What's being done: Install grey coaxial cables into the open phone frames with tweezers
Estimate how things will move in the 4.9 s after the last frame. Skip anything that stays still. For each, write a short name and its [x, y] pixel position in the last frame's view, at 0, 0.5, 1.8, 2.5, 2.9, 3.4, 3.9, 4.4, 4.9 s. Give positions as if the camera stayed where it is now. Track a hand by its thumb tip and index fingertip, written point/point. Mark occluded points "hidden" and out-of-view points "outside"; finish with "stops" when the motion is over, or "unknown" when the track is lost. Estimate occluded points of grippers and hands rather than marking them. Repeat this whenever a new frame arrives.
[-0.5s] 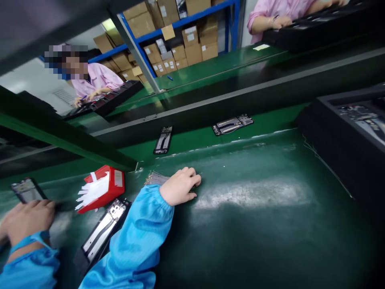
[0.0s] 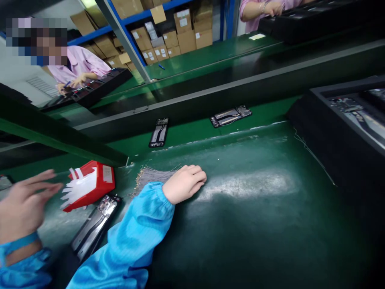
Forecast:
black tweezers: hidden [301, 196] [234, 175] [235, 173] [235, 174] [231, 187] [295, 172] [293, 200] [291, 197]
open phone frame: hidden [268, 186] [250, 180] [250, 181] [250, 181] [249, 180] [248, 180] [232, 178] [231, 177]
grey coaxial cable: hidden hidden hidden hidden hidden hidden [224, 218] [241, 199] [242, 194]
left hand: [202, 182]/[202, 184] [217, 178]/[223, 177] [214, 183]/[213, 187] [214, 182]/[214, 187] [214, 182]/[214, 187] [215, 183]/[214, 188] [219, 195]/[218, 199] [240, 199]/[237, 200] [245, 198]/[240, 198]

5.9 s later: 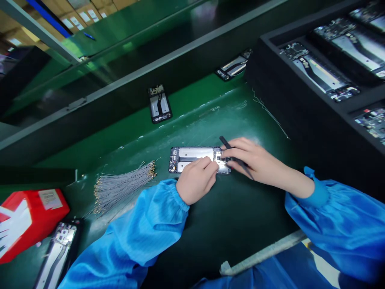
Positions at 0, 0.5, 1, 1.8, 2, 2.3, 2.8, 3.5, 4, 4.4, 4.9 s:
black tweezers: [235, 157] [231, 159] [226, 156] [225, 153] [223, 153] [223, 153] [220, 151] [216, 153] [214, 153] [209, 116] [209, 136]
open phone frame: [200, 161] [199, 160] [198, 160] [196, 160] [196, 160] [195, 160] [194, 160] [192, 161] [192, 162] [192, 156] [146, 101]
open phone frame: [159, 104] [159, 104] [159, 104] [159, 104] [159, 104] [159, 104] [159, 104] [159, 104] [159, 104] [159, 104] [196, 79]
left hand: [215, 171]/[215, 173] [215, 175]/[223, 172] [216, 180]/[224, 175] [205, 175]/[217, 175] [205, 176]/[216, 176] [204, 174]/[215, 174] [205, 174]/[213, 176] [204, 169]/[208, 172] [204, 173]/[208, 178] [204, 167]/[204, 136] [153, 137]/[152, 131]
right hand: [231, 165]/[222, 159] [228, 168]/[221, 163] [228, 167]/[219, 160] [225, 168]/[219, 159] [224, 168]/[217, 158] [224, 169]/[217, 157] [217, 168]/[215, 156] [214, 169]/[212, 158] [217, 168]/[212, 158] [202, 126]/[202, 118] [197, 99]/[201, 89]

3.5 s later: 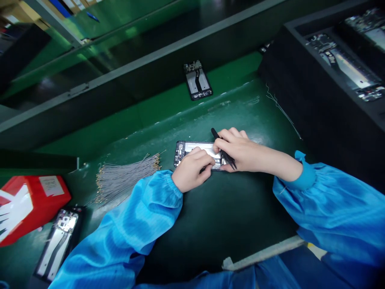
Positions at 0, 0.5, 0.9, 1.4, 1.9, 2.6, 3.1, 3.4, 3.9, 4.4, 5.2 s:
black tweezers: [223, 149] [221, 148] [218, 110] [216, 131] [214, 152] [203, 147] [207, 145] [207, 145] [204, 159] [245, 122] [250, 148]
open phone frame: [204, 156] [205, 156] [206, 150] [159, 86] stops
open phone frame: [198, 79] [198, 79] [198, 79] [208, 68] [215, 108] [219, 148] [218, 147] [219, 147] [219, 147] [219, 147] [197, 154]
left hand: [210, 165]/[214, 168] [209, 169]/[214, 174] [210, 163]/[212, 130] [158, 129]/[158, 122] [165, 151]/[166, 152] [187, 160]/[188, 163] [187, 160]/[188, 163] [188, 160]/[188, 163] [189, 161]/[189, 164] [184, 168]/[188, 166] [212, 167]/[211, 167]
right hand: [220, 165]/[218, 154] [222, 164]/[218, 154] [210, 120]/[211, 111] [205, 92]/[211, 80] [207, 145]/[208, 141] [195, 153]/[190, 153] [197, 152]/[194, 152] [196, 152]/[194, 152] [196, 161]/[192, 162] [236, 125]/[234, 130] [235, 154]/[232, 150]

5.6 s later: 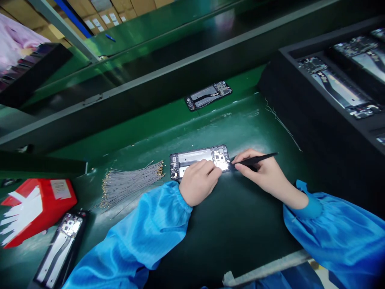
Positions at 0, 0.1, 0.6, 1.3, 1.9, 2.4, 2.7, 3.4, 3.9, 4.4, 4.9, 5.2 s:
black tweezers: [254, 160] [254, 159] [253, 161] [245, 155] [230, 155] [224, 155] [226, 154] [222, 154] [222, 154] [220, 154] [219, 153] [216, 154]
left hand: [219, 173]/[217, 174] [220, 173]/[217, 175] [220, 173]/[216, 176] [219, 170]/[217, 171] [218, 175]/[224, 172] [219, 177]/[225, 173] [209, 175]/[218, 173] [207, 175]/[217, 174] [207, 175]/[217, 173] [207, 176]/[217, 174] [207, 175]/[215, 176] [207, 176]/[215, 179]
right hand: [236, 165]/[236, 164] [236, 166]/[236, 165] [237, 167]/[235, 167] [233, 161]/[226, 157] [229, 165]/[217, 155] [228, 165]/[215, 156] [229, 165]/[216, 154] [226, 167]/[214, 155] [223, 167]/[214, 155] [221, 166]/[213, 154] [219, 167]/[213, 154] [218, 168]/[211, 155]

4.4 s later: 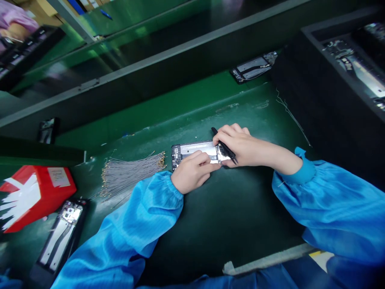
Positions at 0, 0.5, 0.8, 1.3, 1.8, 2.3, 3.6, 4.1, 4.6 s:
black tweezers: [224, 146] [224, 146] [220, 147] [220, 150] [220, 150] [216, 147] hidden [219, 59] [200, 116]
open phone frame: [202, 156] [202, 156] [202, 157] [202, 157] [200, 158] [193, 152] [208, 58] stops
open phone frame: hidden hidden hidden hidden hidden hidden [382, 56] [236, 73] [215, 138]
left hand: [210, 169]/[220, 167] [210, 168]/[218, 169] [210, 169]/[218, 172] [210, 164]/[215, 167] [208, 168]/[214, 172] [204, 163]/[210, 162] unknown
right hand: [225, 159]/[217, 147] [223, 160]/[217, 146] [222, 161]/[215, 147] [217, 164]/[213, 152] [222, 163]/[214, 151] [210, 161]/[206, 146] [384, 31]/outside [211, 78]/[215, 38] [191, 124]/[206, 109]

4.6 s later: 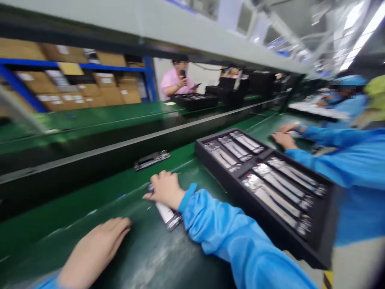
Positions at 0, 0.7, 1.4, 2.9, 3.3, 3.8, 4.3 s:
black tweezers: [150, 189] [166, 179] [158, 212] [165, 217] [165, 231] [185, 193] [198, 210]
open phone frame: [165, 206] [169, 203] [175, 208] [176, 212] [176, 213] [175, 215] [157, 224]
right hand: [141, 198]/[156, 181] [166, 179]/[168, 176] [154, 216]/[148, 214] [156, 227]/[156, 230] [155, 237]/[156, 241] [176, 196]/[177, 200] [188, 215]/[187, 215]

